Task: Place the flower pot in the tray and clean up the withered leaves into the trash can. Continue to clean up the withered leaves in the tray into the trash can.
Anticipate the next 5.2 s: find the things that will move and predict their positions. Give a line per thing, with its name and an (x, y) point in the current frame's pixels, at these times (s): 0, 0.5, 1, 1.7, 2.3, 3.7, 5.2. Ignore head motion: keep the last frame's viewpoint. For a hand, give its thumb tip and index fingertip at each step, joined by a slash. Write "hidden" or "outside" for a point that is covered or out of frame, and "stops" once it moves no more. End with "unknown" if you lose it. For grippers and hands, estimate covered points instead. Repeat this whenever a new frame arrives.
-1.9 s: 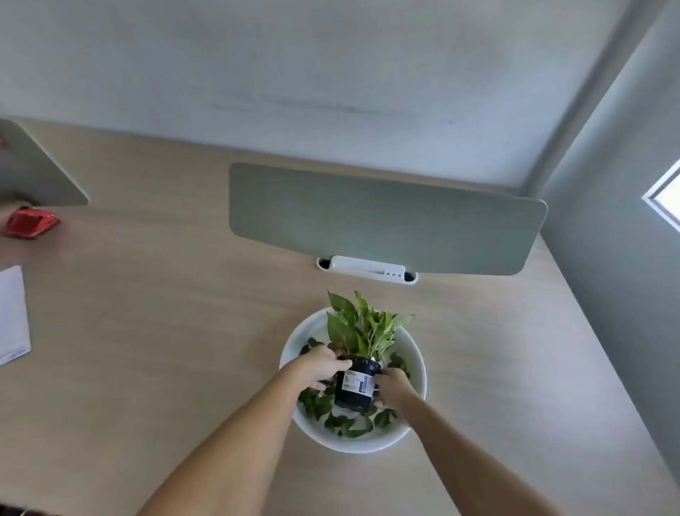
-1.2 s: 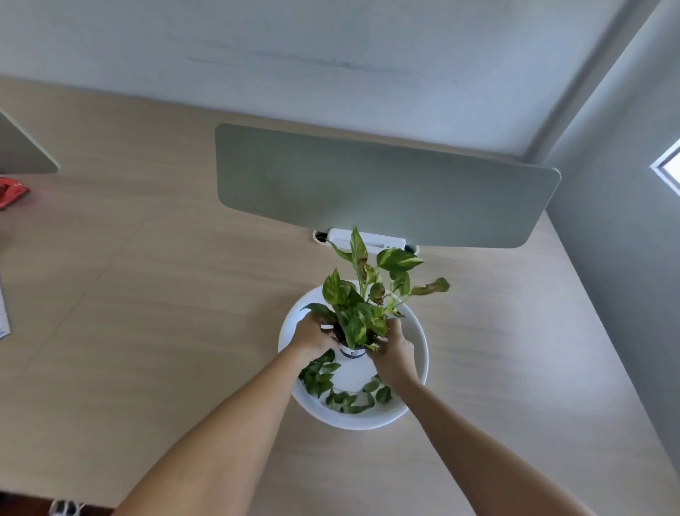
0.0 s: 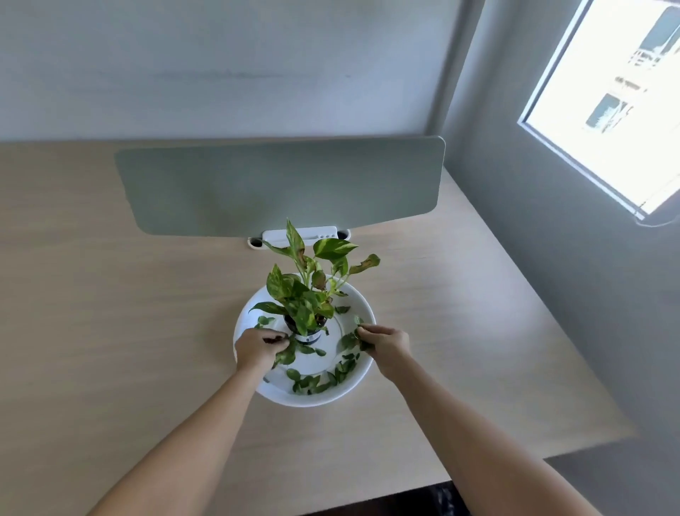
bunch of loose leaves: (280, 345) (433, 380) outside outside stops
bunch of loose leaves: (356, 339) (491, 376) outside outside stops
small bunch of loose leaves: hidden (265, 347) (265, 347) (265, 347) (265, 347) (292, 355) (389, 365)
small bunch of loose leaves: hidden (351, 337) (351, 337) (351, 337) (351, 337) (333, 340) (446, 381)
left hand: (288, 342)/(285, 337) (454, 392)/(473, 393) outside (596, 485)/(590, 478) (403, 374)/(403, 371) (286, 356)/(294, 332) (404, 385)/(403, 377)
right hand: (355, 334)/(358, 331) (519, 385)/(516, 380) outside (618, 494)/(617, 488) (464, 354)/(461, 349) (321, 367)/(304, 341) (455, 386)/(457, 385)

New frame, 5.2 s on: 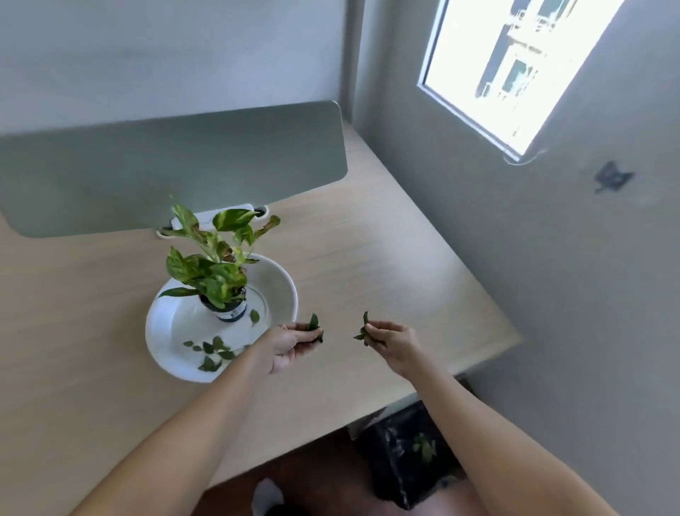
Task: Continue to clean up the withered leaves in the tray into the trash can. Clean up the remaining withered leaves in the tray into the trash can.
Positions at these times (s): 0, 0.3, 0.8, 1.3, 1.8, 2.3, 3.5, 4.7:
small bunch of loose leaves: (314, 327) (438, 378) (435, 445) (429, 447) (429, 447) hidden hidden hidden
small bunch of loose leaves: (364, 329) (475, 396) (461, 446) (438, 450) (438, 450) hidden hidden hidden
clump of dark green leaves: (210, 352) (210, 352) (210, 352) (210, 352) (210, 352) (210, 352) (231, 358) (214, 360)
left hand: (319, 337)/(317, 330) (459, 395)/(458, 385) (456, 438)/(454, 438) (492, 386)/(487, 394) (381, 324)/(383, 330) (193, 337)/(205, 341) (235, 365)/(213, 348) (206, 361)/(214, 358)
right hand: (366, 330)/(367, 328) (488, 397)/(493, 394) (482, 443)/(478, 443) (528, 405)/(520, 405) (437, 307)/(431, 306) (274, 313)/(263, 321) (258, 337)/(252, 337) (269, 334)/(260, 340)

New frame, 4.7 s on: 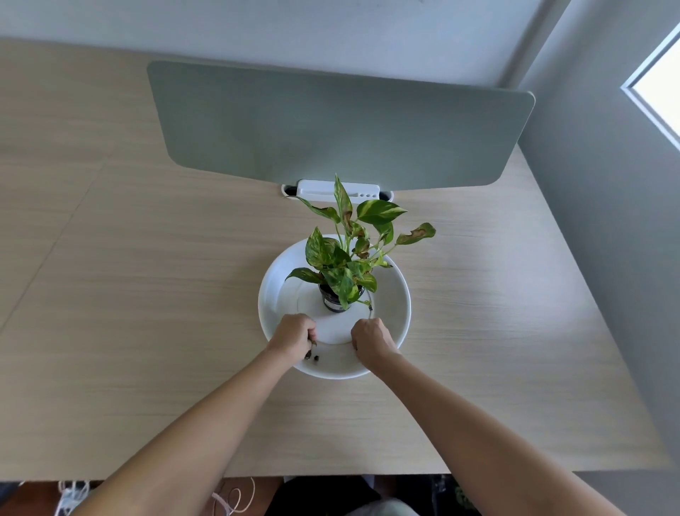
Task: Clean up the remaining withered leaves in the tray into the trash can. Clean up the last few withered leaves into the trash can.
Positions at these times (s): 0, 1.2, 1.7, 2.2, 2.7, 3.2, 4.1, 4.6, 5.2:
clump of dark green leaves: (310, 345) outside (530, 514) outside hidden hidden hidden hidden hidden
clump of dark green leaves: (356, 345) outside (493, 513) (493, 513) hidden hidden hidden hidden hidden
small leaf scrap: (308, 355) (308, 355) (308, 355) (308, 355) (313, 355) (318, 354) (317, 342) stops
tiny leaf scrap: (317, 359) (317, 359) (317, 359) (317, 359) (317, 359) (334, 354) (364, 346) (365, 339) (364, 332)
left hand: (303, 342)/(310, 341) outside (532, 506)/(522, 500) (596, 478)/(606, 479) (354, 363)/(358, 368) (315, 359)/(313, 344) (310, 343)/(311, 340) stops
right hand: (371, 340)/(357, 340) outside outside (646, 503)/(645, 505) (447, 363)/(450, 363) (366, 351)/(374, 337) (364, 350)/(367, 338) (366, 334)/(366, 332) (370, 333)/(368, 334)

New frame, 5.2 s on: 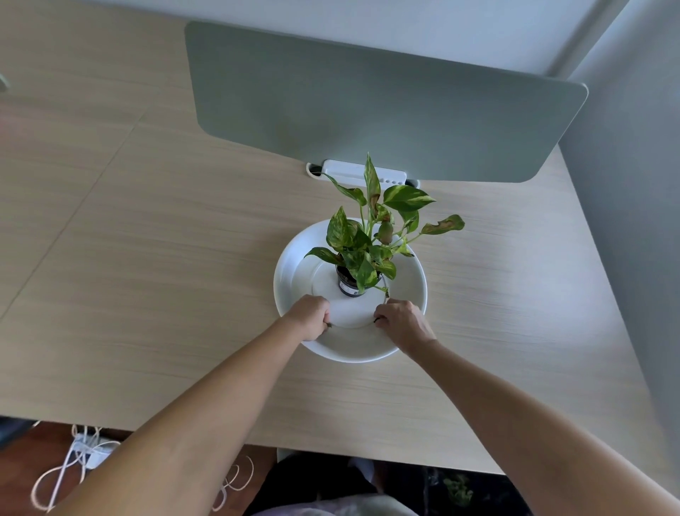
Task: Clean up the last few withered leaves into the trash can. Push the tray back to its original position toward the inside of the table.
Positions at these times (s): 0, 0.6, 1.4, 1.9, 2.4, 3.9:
green plant in black pot: (361, 255) (361, 255) (361, 255) (361, 255) (361, 255) (368, 187)
round white tray: (351, 290) (351, 290) (351, 290) (351, 290) (351, 290) (356, 228)
small leaf scrap: (329, 325) (336, 320) outside outside hidden hidden
tiny leaf scrap: (376, 320) (383, 314) outside outside hidden hidden
left hand: (322, 324)/(323, 322) (332, 323)/(328, 322) outside outside/(510, 504) (619, 511)/(607, 500) (312, 240)/(311, 235)
right hand: (382, 322)/(379, 322) (385, 314)/(387, 321) outside outside outside (405, 262)/(400, 259)

